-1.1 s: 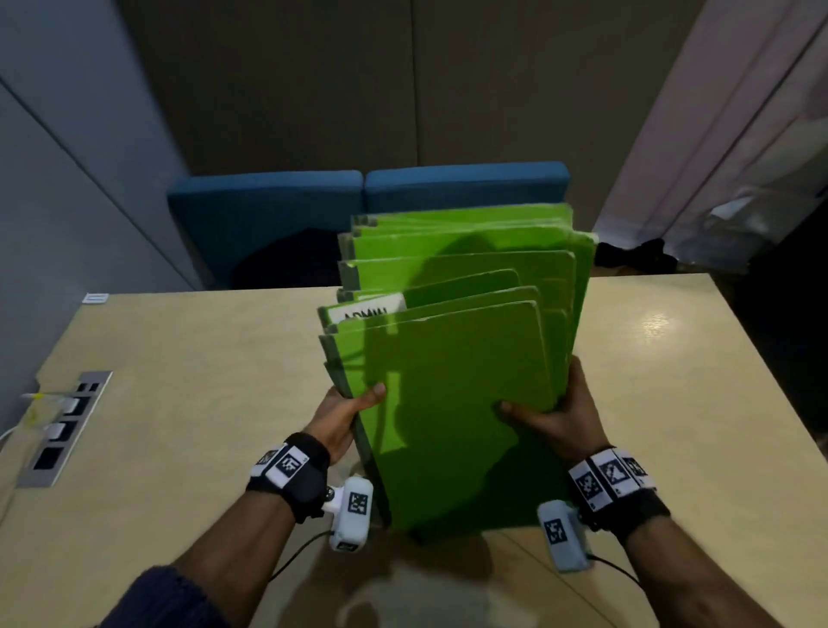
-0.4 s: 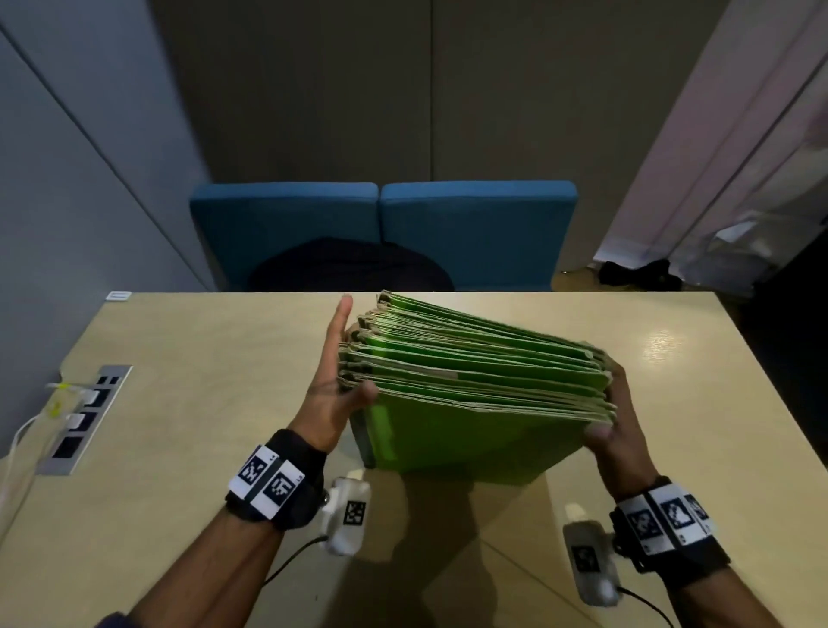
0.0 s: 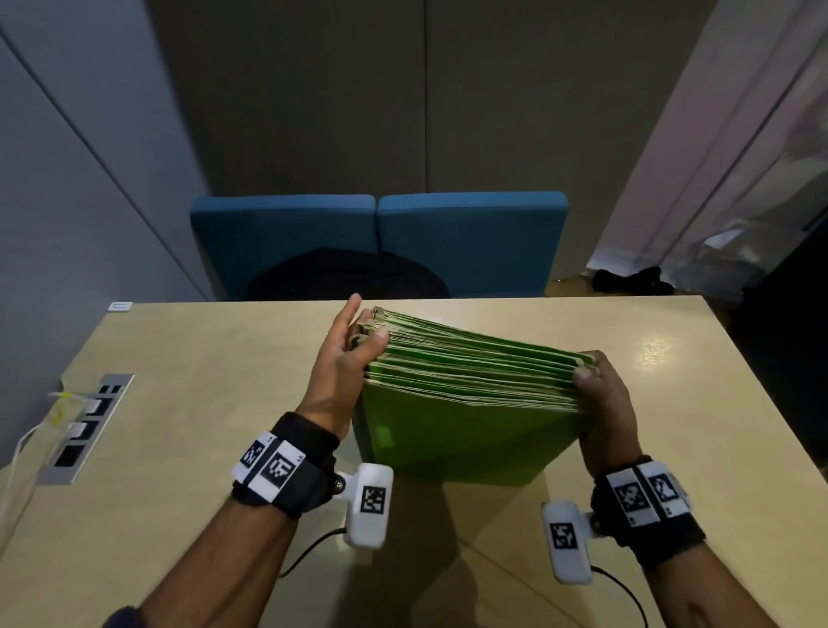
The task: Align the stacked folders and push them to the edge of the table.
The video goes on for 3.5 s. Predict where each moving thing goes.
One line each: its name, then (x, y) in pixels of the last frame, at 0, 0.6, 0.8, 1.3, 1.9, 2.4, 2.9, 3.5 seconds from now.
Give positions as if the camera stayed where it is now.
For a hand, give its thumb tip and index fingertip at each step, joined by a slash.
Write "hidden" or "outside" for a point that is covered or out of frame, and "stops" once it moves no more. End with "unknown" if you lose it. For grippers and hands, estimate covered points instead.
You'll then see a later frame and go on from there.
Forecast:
stack of green folders: (471, 398) (471, 405) (470, 410) (469, 417) (469, 408) (488, 405) (677, 479) (724, 487)
left hand: (385, 329)/(361, 290) (391, 340)/(378, 302) (397, 345)/(381, 304) (340, 362)/(366, 321) (397, 404)/(401, 363) (407, 372)/(407, 366) (615, 404)/(588, 434) (670, 417)/(637, 460)
right hand: (575, 369)/(563, 366) (577, 362)/(549, 349) (583, 358)/(546, 357) (624, 395)/(555, 365) (526, 441)/(540, 384) (535, 417)/(552, 393) (712, 433)/(721, 447) (755, 442)/(775, 465)

